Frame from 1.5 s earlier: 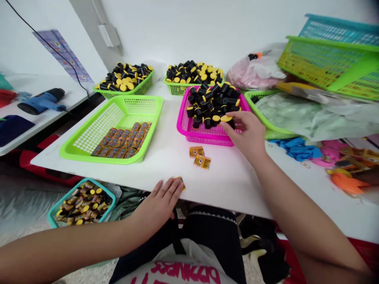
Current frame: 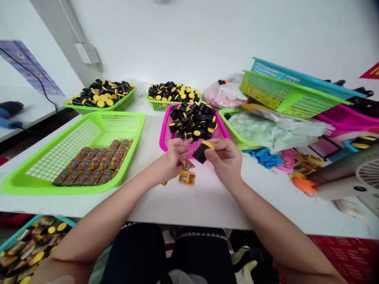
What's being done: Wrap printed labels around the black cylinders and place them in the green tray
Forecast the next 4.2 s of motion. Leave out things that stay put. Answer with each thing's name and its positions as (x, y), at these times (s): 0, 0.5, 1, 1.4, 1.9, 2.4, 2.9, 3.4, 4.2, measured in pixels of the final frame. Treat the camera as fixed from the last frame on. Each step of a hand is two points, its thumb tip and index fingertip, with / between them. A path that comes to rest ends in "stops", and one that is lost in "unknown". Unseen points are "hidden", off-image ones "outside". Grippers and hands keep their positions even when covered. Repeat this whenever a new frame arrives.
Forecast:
black cylinder with yellow cap: (203, 151) (198, 148) (203, 150) (200, 149) (197, 151) (196, 153) (190, 155) (194, 155) (183, 164)
orange printed label sleeve: (185, 160) (189, 155) (193, 159) (186, 154) (182, 156) (182, 159) (182, 159) (190, 158) (184, 168)
left hand: (188, 164)/(186, 151) (190, 162)/(172, 138) (191, 160)/(178, 132) (192, 156)/(167, 127) (192, 169)/(169, 139) (189, 169)/(174, 145) (192, 166)/(183, 139) (191, 162)/(185, 142) (199, 172)/(191, 150)
right hand: (207, 150)/(214, 151) (202, 147)/(210, 150) (212, 144)/(216, 152) (204, 148)/(215, 155) (200, 154)/(210, 162) (195, 158)/(203, 149) (193, 160)/(192, 146) (197, 160)/(191, 149) (185, 175)/(181, 161)

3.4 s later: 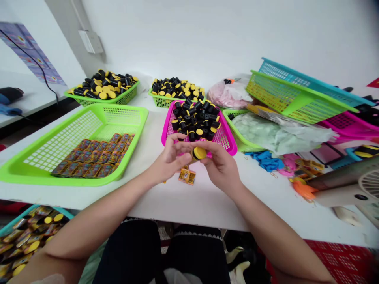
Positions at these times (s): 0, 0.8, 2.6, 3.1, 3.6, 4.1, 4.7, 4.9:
black cylinder with yellow cap: (197, 154) (186, 162) hidden hidden hidden hidden hidden hidden
orange printed label sleeve: (192, 156) (185, 166) hidden hidden hidden hidden hidden hidden
black cylinder with yellow cap: hidden hidden (186, 137) (210, 138) (211, 142) (214, 145) (207, 149) (204, 152)
orange printed label sleeve: (163, 177) (163, 177) (163, 177) (163, 177) (164, 181) (200, 160) (195, 156) (195, 159)
left hand: (194, 161)/(188, 140) (202, 171)/(194, 148) unknown
right hand: (201, 158)/(195, 147) (187, 174)/(184, 158) (187, 139)/(184, 139) (204, 142)/(210, 134) (207, 147)/(211, 139) (219, 143)/(222, 146) (216, 144)/(221, 156) (212, 147)/(219, 157)

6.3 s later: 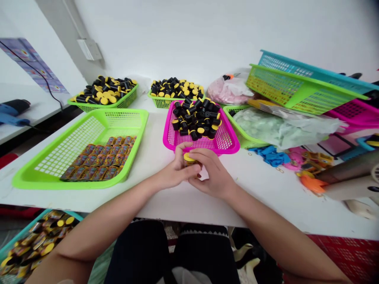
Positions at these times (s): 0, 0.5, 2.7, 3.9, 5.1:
black cylinder with yellow cap: hidden hidden (213, 128) (210, 136) (202, 154)
orange printed label sleeve: (191, 176) (191, 176) (191, 176) (169, 172) (186, 161)
left hand: (200, 165)/(194, 141) (196, 170)/(187, 145) (119, 126)/(116, 123) (163, 181)/(174, 175) (185, 157)/(191, 152)
right hand: (192, 172)/(189, 156) (188, 171)/(183, 164) (211, 132)/(213, 122) (209, 141)/(207, 132) (206, 154)/(205, 147)

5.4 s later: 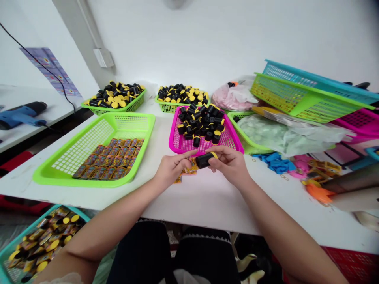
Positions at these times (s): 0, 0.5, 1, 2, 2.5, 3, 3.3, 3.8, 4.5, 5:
black cylinder with yellow cap: (205, 160) (201, 161) (189, 163) (185, 169) (185, 172) (167, 170) (98, 128) hidden hidden hidden
orange printed label sleeve: (189, 164) (189, 166) (184, 164) (185, 171) (177, 173) (169, 175) (98, 130) hidden hidden hidden
black cylinder with yellow cap: hidden hidden hidden hidden hidden hidden (207, 137) (199, 137) (221, 142) (214, 147)
left hand: (188, 160)/(195, 154) (201, 172)/(199, 149) (201, 171)/(181, 132) (200, 181)/(193, 149) (201, 190)/(195, 155) (177, 176)/(167, 163) (115, 134)/(109, 132) unknown
right hand: (208, 160)/(207, 153) (202, 171)/(201, 156) (187, 178)/(188, 162) (189, 180)/(184, 168) (190, 184)/(184, 176) (194, 168)/(197, 152) (203, 143)/(202, 135) (196, 144)/(198, 137) (215, 148)/(222, 137) (210, 153)/(214, 144)

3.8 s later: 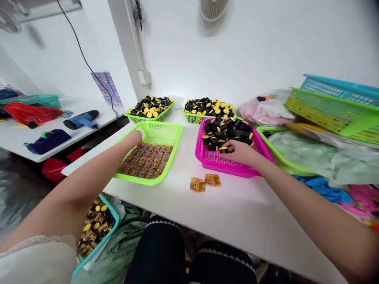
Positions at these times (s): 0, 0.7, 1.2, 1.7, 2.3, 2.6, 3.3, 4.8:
black cylinder with yellow cap: (225, 149) (251, 157) (243, 162) (253, 157) (246, 168) (239, 167) (232, 171) (224, 168)
orange printed label sleeve: (198, 185) (198, 185) (198, 184) (219, 177) (224, 177) (224, 173) (216, 173) (217, 170)
right hand: (221, 156)/(224, 150) (245, 163)/(252, 152) (238, 166)/(243, 158) (246, 164)/(256, 148) (258, 165)/(244, 173) (251, 165)/(245, 180) (237, 173)/(229, 170) (223, 183)/(228, 165)

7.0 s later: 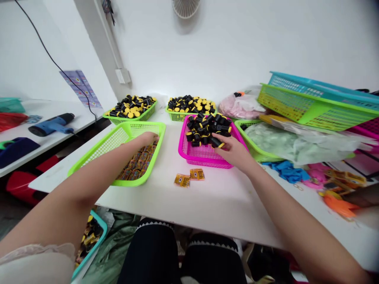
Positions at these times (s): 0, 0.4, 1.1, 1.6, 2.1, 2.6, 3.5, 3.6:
black cylinder with yellow cap: (217, 143) (222, 146) (225, 145) (221, 159) (217, 165) (210, 168) (198, 171) (197, 169)
orange printed label sleeve: (182, 181) (186, 181) (197, 172) (206, 169) (203, 171) (202, 171) (195, 175) (195, 173)
left hand: (160, 137)/(158, 134) (180, 182)/(186, 179) (201, 176)/(205, 171) (203, 171)/(203, 147) (200, 171)/(196, 145) (209, 178)/(206, 152) (210, 180)/(201, 148) (209, 178)/(199, 147)
right hand: (215, 148)/(213, 136) (223, 151)/(229, 144) (227, 151)/(230, 142) (227, 158)/(224, 153) (219, 167)/(217, 161) (213, 175)/(209, 163) (198, 181)/(194, 168) (198, 181)/(193, 169)

